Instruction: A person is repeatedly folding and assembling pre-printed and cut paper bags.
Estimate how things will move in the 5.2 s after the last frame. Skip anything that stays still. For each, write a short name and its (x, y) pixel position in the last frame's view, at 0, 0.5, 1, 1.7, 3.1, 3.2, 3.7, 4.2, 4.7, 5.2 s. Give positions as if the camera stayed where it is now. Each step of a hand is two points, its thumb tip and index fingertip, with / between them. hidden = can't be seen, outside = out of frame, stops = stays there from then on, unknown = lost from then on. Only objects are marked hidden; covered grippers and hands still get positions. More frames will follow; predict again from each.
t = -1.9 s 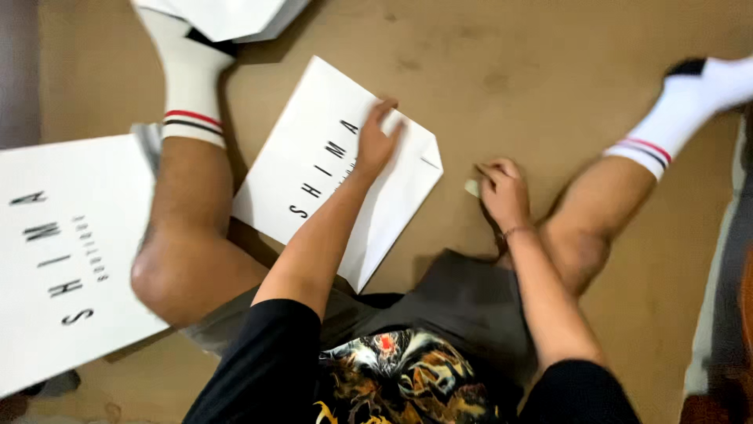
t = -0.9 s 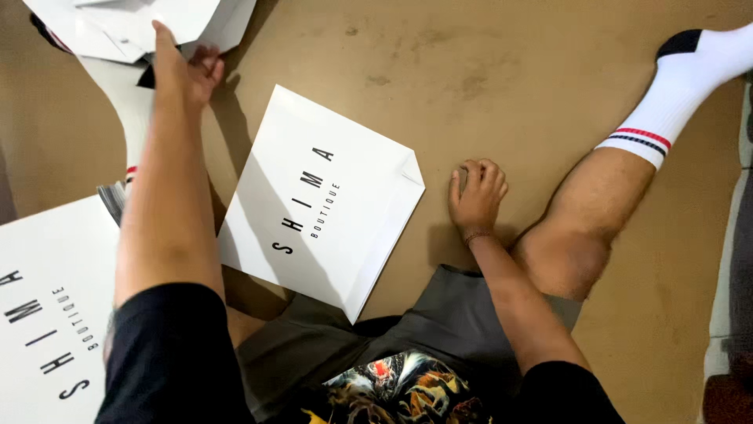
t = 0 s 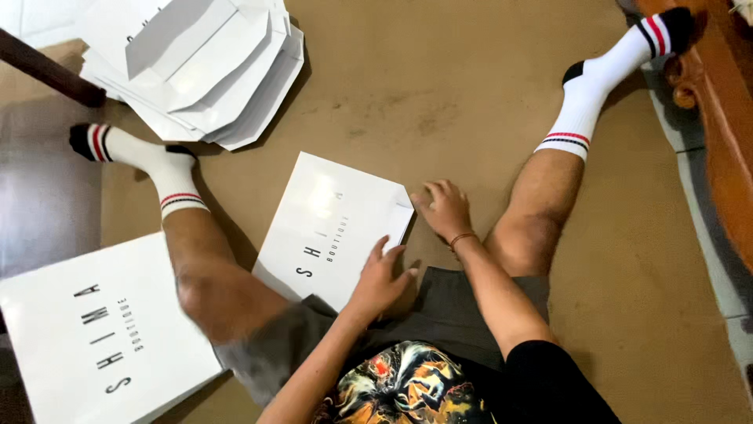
white SHIMA paper bag: (334, 233) (335, 229) (349, 169) (307, 159) (340, 139) (341, 147) (330, 171) (333, 164) stops
small pale folding tool: hidden hidden hidden hidden hidden hidden (455, 214) (455, 214) (447, 211) (417, 210)
left hand: (414, 273)/(402, 248) (370, 272)/(359, 249) (374, 224)/(355, 183) (319, 225)/(319, 190) (374, 192)/(363, 154) (383, 197)/(380, 167) (391, 202)/(388, 185) (393, 204)/(390, 185) (401, 205)/(391, 184) (396, 207)/(395, 181)
right hand: (413, 193)/(423, 187) (403, 201)/(413, 193) (428, 142)/(415, 152) (380, 221)/(373, 188) (408, 161)/(402, 161) (411, 172)/(413, 171) (405, 216)/(401, 208) (412, 203)/(410, 204) (442, 211)/(443, 199) (422, 215)/(413, 211)

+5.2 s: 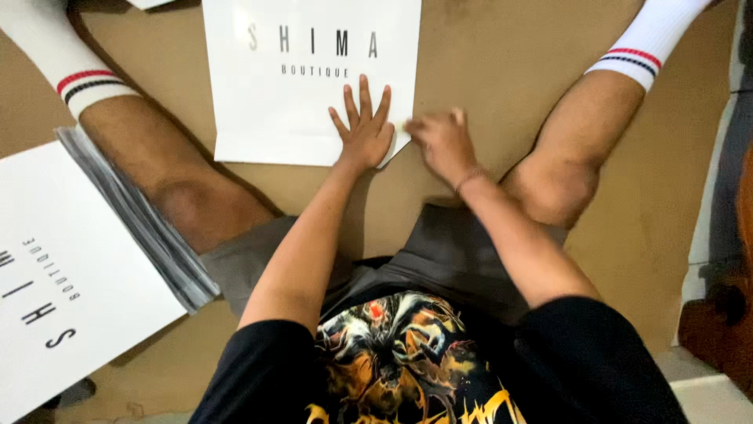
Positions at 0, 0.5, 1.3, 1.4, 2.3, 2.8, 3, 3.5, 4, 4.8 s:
white SHIMA paper bag: (313, 61) (306, 55) (309, 64) (310, 60) (313, 59) (298, 67) (298, 68) (290, 63) (274, 79) (350, 50)
small pale folding tool: (411, 126) (407, 162) hidden hidden hidden (394, 161) (382, 160) (445, 116) stops
left hand: (387, 125)/(388, 86) (256, 154)/(252, 122) (372, 163)/(342, 86) (376, 165)/(344, 84) (374, 145)/(345, 85) (378, 140)/(338, 89) (381, 140)/(339, 89) (356, 130)/(332, 101) (393, 214)/(326, 146) (340, 176)/(347, 140)
right hand: (418, 136)/(407, 129) (407, 166)/(400, 157) (391, 156)/(386, 152) (394, 155)/(387, 151) (374, 154)/(390, 139) (402, 164)/(401, 156) (394, 152)/(390, 153) (397, 141)/(389, 124) (413, 162)/(421, 134) (410, 186)/(384, 159)

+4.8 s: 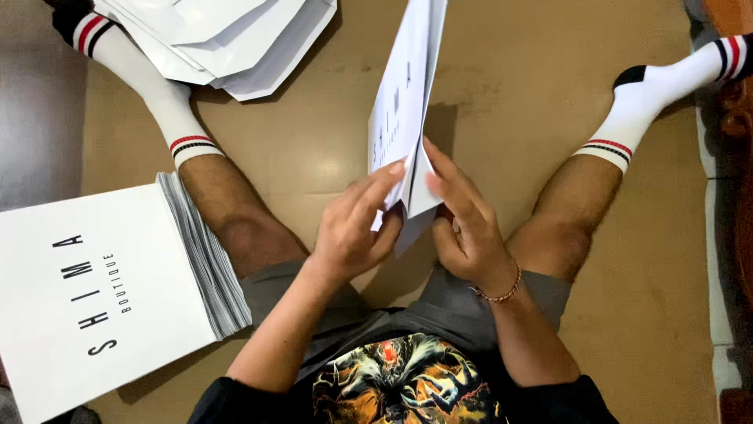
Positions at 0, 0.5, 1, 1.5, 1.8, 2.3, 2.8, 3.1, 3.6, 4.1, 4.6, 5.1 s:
white SHIMA paper bag: (406, 118) (376, 99) (377, 122) (411, 123) (384, 126) (363, 144) stops
small pale folding tool: (463, 188) (463, 188) (463, 188) (463, 188) (463, 188) (463, 188) (463, 188) (463, 188) (463, 188) (471, 201) (433, 165) (405, 242)
left hand: (387, 203)/(398, 169) (331, 207)/(348, 191) (363, 216)/(368, 183) (400, 200)/(395, 193) (425, 192)/(410, 160) (362, 188)/(349, 164) (422, 195)/(421, 173) (420, 199)/(420, 178) (422, 198)/(421, 176) (422, 196)/(420, 175) (433, 208)/(421, 174) (367, 185)/(362, 173)
right hand: (438, 207)/(423, 175) (439, 185)/(431, 185) (434, 203)/(428, 192) (425, 201)/(410, 187) (444, 169)/(451, 171) (422, 200)/(427, 196) (436, 208)/(433, 198) (437, 201)/(434, 202) (431, 216)/(436, 208) (444, 215)/(442, 203) (441, 176)/(438, 174) (417, 246)/(408, 245)

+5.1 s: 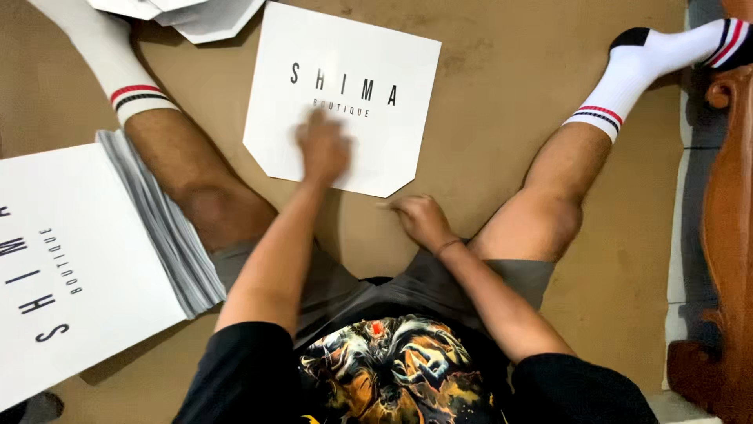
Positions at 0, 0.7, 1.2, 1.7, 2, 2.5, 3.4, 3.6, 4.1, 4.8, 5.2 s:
white SHIMA paper bag: (341, 100) (381, 107) (379, 103) (365, 124) (361, 123) (361, 124) (379, 128) (372, 129) (368, 115) stops
small pale folding tool: (387, 205) (410, 207) (410, 207) (410, 207) (406, 212) (446, 80) (491, 143) (492, 146) (495, 153) stops
left hand: (345, 142)/(338, 129) (309, 137)/(295, 123) (350, 123)/(323, 101) (345, 131)/(330, 128) (341, 128)/(329, 130) (346, 142)/(337, 152) (357, 156)/(336, 110) (322, 168)/(313, 141) (298, 161)/(301, 147) (317, 204)/(300, 175) (310, 213)/(301, 177)
right hand: (399, 208)/(389, 207) (457, 148)/(462, 120) (413, 125)/(445, 107) (436, 143)/(438, 128) (409, 219)/(404, 211) (449, 91)/(446, 84) (498, 140)/(497, 132) (464, 129)/(468, 105) (430, 195)/(429, 155) (425, 196)/(440, 170) (427, 200)/(429, 176)

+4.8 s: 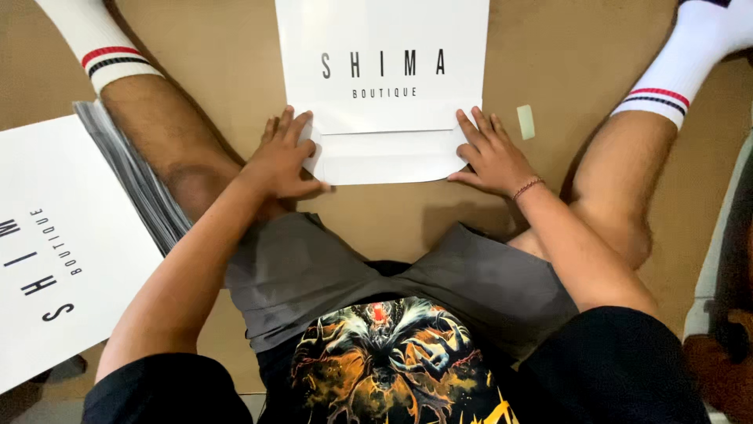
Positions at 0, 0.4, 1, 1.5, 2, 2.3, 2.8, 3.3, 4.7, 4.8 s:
white SHIMA paper bag: (384, 85) (387, 89) (386, 72) (391, 64) (385, 58) (363, 109) outside outside stops
white SHIMA paper bag: (61, 241) (61, 241) (61, 241) (61, 241) (61, 241) (61, 241) (61, 241) (24, 266) (407, 86) (396, 119)
left hand: (327, 189)/(309, 156) (320, 197)/(310, 157) (321, 159)/(311, 151) (361, 139)/(327, 101) (310, 121)/(290, 93) (294, 119)/(275, 120) (24, 5)/(4, 2) outside (311, 110)/(287, 65) (347, 120)/(330, 76)
right hand: (446, 181)/(464, 152) (447, 186)/(452, 158) (454, 144)/(463, 139) (356, 140)/(370, 108) (472, 138)/(471, 123) (451, 144)/(454, 123) (369, 16)/outside (359, 186)/(366, 190) (481, 113)/(494, 108) (458, 128)/(471, 120)

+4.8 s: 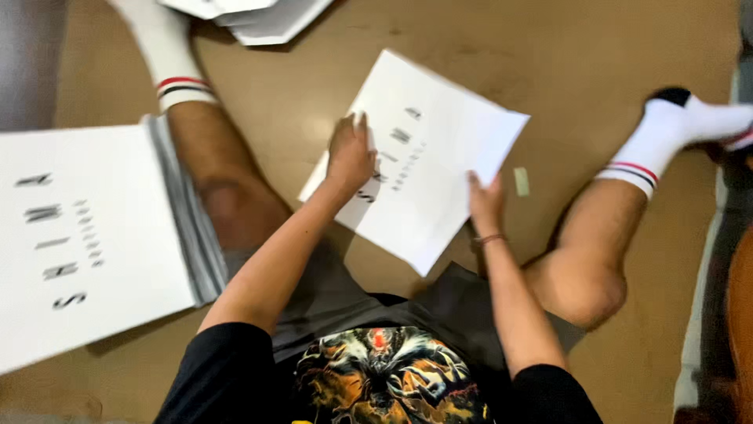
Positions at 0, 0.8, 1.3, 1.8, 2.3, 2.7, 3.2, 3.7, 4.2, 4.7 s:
white SHIMA paper bag: (414, 163) (336, 211) (334, 210) (331, 205) (339, 191) (367, 179) (359, 132) (390, 155) (357, 159) (373, 167)
small pale folding tool: (521, 181) (521, 181) (521, 181) (437, 161) (449, 212) hidden hidden hidden (462, 213) (462, 213)
left hand: (375, 156)/(367, 118) (415, 176)/(427, 163) (417, 179)/(425, 164) (418, 187)/(425, 159) (422, 186)/(423, 160) (432, 187)/(428, 157) (398, 259)/(418, 208) (323, 249)/(342, 234) (338, 304)/(344, 253) (353, 289)/(358, 276)
right hand: (469, 175)/(480, 170) (438, 190)/(428, 177) (433, 193)/(426, 179) (445, 168)/(438, 163) (453, 215)/(452, 216) (470, 172)/(467, 172) (428, 252)/(454, 184) (450, 253)/(439, 239) (422, 280)/(416, 276) (405, 287)/(398, 275)

